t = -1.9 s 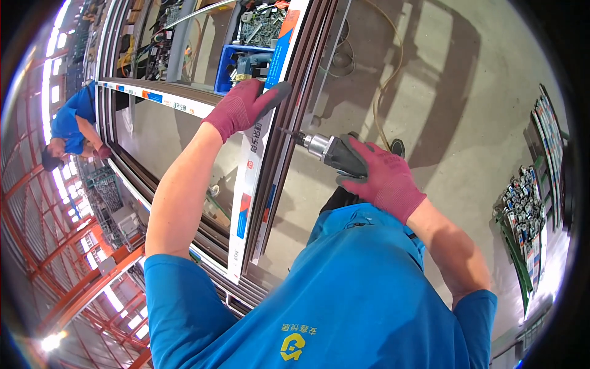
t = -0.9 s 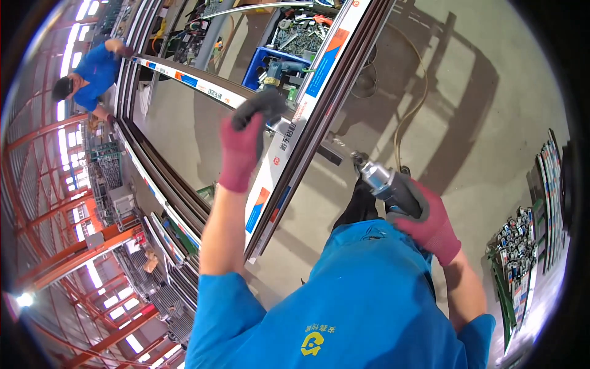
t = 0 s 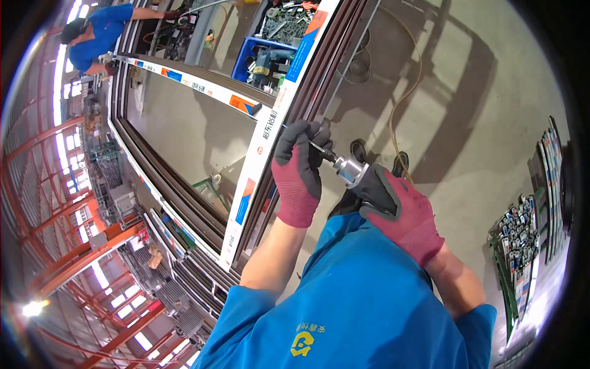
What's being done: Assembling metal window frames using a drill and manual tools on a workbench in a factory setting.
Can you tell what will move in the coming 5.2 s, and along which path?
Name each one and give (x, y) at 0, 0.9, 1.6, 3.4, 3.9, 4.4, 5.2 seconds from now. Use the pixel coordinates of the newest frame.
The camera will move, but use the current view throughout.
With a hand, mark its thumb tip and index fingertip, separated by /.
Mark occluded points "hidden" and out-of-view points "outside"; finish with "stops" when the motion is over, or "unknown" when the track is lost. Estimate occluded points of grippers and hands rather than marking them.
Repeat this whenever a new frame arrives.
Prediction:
silver and black pneumatic screwdriver: (361, 179) (341, 178) (343, 178) (338, 43) (297, 44) stops
long white profile strip: hidden hidden hidden hidden (268, 195) (212, 159) outside
left hand: (302, 137)/(304, 123) (286, 136)/(290, 124) (254, 94)/(262, 108) (272, 175)/(260, 171) (266, 175)/(272, 182) (230, 103)/(218, 104) (345, 18)/(315, 17)
right hand: (371, 216)/(383, 170) (351, 211)/(363, 165) (351, 210)/(365, 166) (361, 39)/(349, 41) (333, 40)/(327, 43) (404, 23)/(391, 29) outside

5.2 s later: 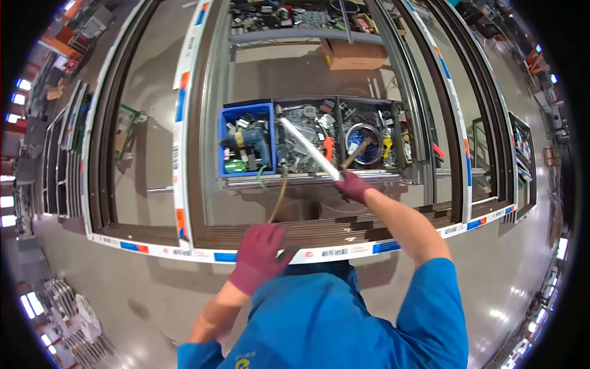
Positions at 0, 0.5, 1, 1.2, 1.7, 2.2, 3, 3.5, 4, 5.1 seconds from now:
long white profile strip: (312, 150) (256, 149) stops
wooden-handled hammer: (357, 152) (365, 148) (378, 125) (386, 108) (269, 109) (181, 115) (181, 109) (211, 40) (205, 33) (155, 79)
small aluminium profile block: hidden hidden hidden hidden (277, 141) (148, 182) (151, 125) (181, 93) (193, 90) (192, 87)
left hand: (292, 252)/(284, 229) (284, 258)/(278, 240) (287, 258)/(280, 237) (293, 245)/(283, 211) (295, 150)/(266, 127) (141, 183)/(148, 178) (144, 127)/(155, 129) (178, 92)/(187, 97) (190, 91)/(206, 103) (192, 86)/(205, 101)
right hand: (335, 184)/(338, 180) (343, 154)/(361, 158) (363, 138)/(378, 134) (371, 121)/(387, 113) (290, 155)/(291, 117) (201, 118)/(196, 105) (182, 104)/(188, 101) (196, 43)/(214, 36) (198, 41)/(209, 36) (143, 71)/(151, 59)

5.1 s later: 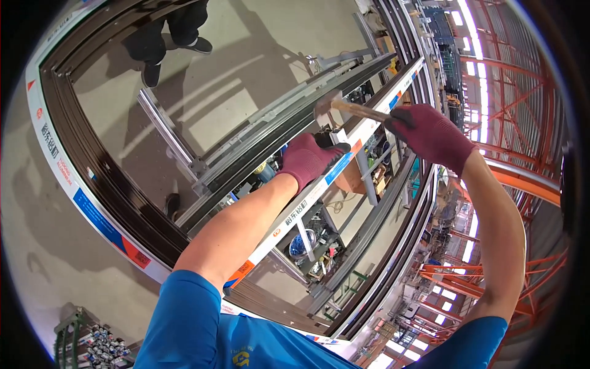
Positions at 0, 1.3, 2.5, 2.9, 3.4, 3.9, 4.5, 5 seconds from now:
wooden-handled hammer: (361, 112) (362, 125) (346, 107) (342, 67) (392, 106) (353, 222) (279, 228) (285, 236)
small aluminium profile block: (336, 137) (340, 138) (339, 137) (341, 136) (338, 132) (335, 243) (280, 231) hidden
left hand: (345, 150)/(318, 151) (349, 151)/(318, 146) (348, 149)/(325, 152) (348, 150)/(327, 150) (344, 144)/(315, 140) (337, 258)/(325, 233) (247, 253)/(272, 216) (239, 249)/(240, 208)
right hand: (392, 127)/(399, 129) (393, 127)/(403, 132) (370, 101)/(381, 103) (378, 97)/(371, 86) (393, 147)/(395, 139) (325, 253)/(343, 238) (280, 235)/(276, 234) (255, 198)/(270, 189)

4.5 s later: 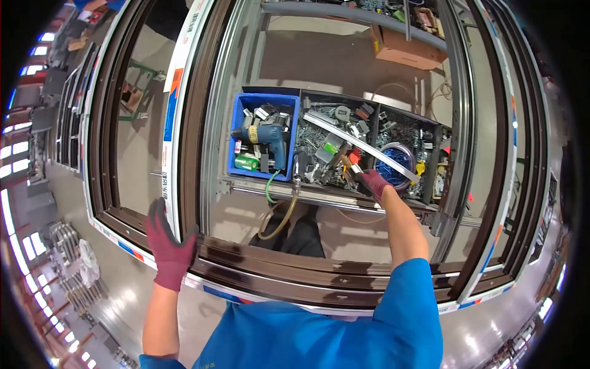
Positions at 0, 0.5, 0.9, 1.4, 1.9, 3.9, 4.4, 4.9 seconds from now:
wooden-handled hammer: (351, 168) (366, 171) stops
blue electric drill with green cord: (267, 136) (267, 136) (281, 133) (149, 214) (74, 193) (126, 109) stops
left hand: (194, 232)/(161, 201) (195, 231)/(166, 205) (207, 234)/(176, 208) (164, 280)/(129, 222) (84, 210)/(96, 191) (143, 119)/(154, 125) stops
right hand: (356, 175)/(359, 175) (287, 161)/(301, 140) (281, 146)/(288, 143) (214, 237)/(235, 224) (129, 232)/(105, 220) (209, 150)/(229, 132) (212, 150)/(232, 132) (207, 147)/(228, 133)

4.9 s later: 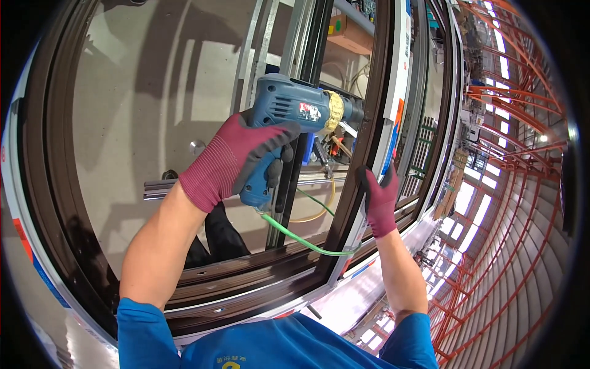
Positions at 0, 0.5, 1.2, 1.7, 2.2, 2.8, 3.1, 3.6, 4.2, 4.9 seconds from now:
blue electric drill with green cord: (293, 106) (297, 105) (307, 105) (294, 116) (301, 114) (306, 114) (298, 116) (307, 114) (315, 112) (317, 111)
left hand: (296, 127)/(289, 136) (298, 125)/(289, 135) (307, 125)/(295, 135) (275, 142)/(273, 142) (284, 138)/(286, 137) (282, 138)/(286, 134) (280, 146)/(285, 140) (296, 141)/(293, 140) (309, 137)/(299, 144) (311, 137)/(303, 143)

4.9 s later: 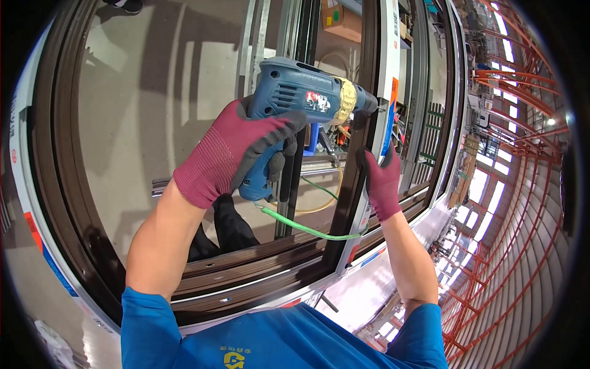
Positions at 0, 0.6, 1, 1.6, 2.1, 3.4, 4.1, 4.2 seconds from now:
blue electric drill with green cord: (304, 95) (310, 99) (267, 95) (210, 219) (201, 162) (152, 123) (139, 125) (121, 128)
left hand: (299, 120)/(294, 128) (321, 116)/(309, 127) (259, 115)/(263, 132) (229, 250)/(198, 215) (60, 187)/(41, 189) (62, 194)/(56, 199) stops
right hand: (365, 151)/(374, 137) (364, 146)/(372, 131) (357, 143)/(369, 128) (252, 268)/(255, 184) (242, 180)/(204, 160) (179, 146)/(168, 119) (159, 156)/(145, 122) (140, 158)/(128, 126)

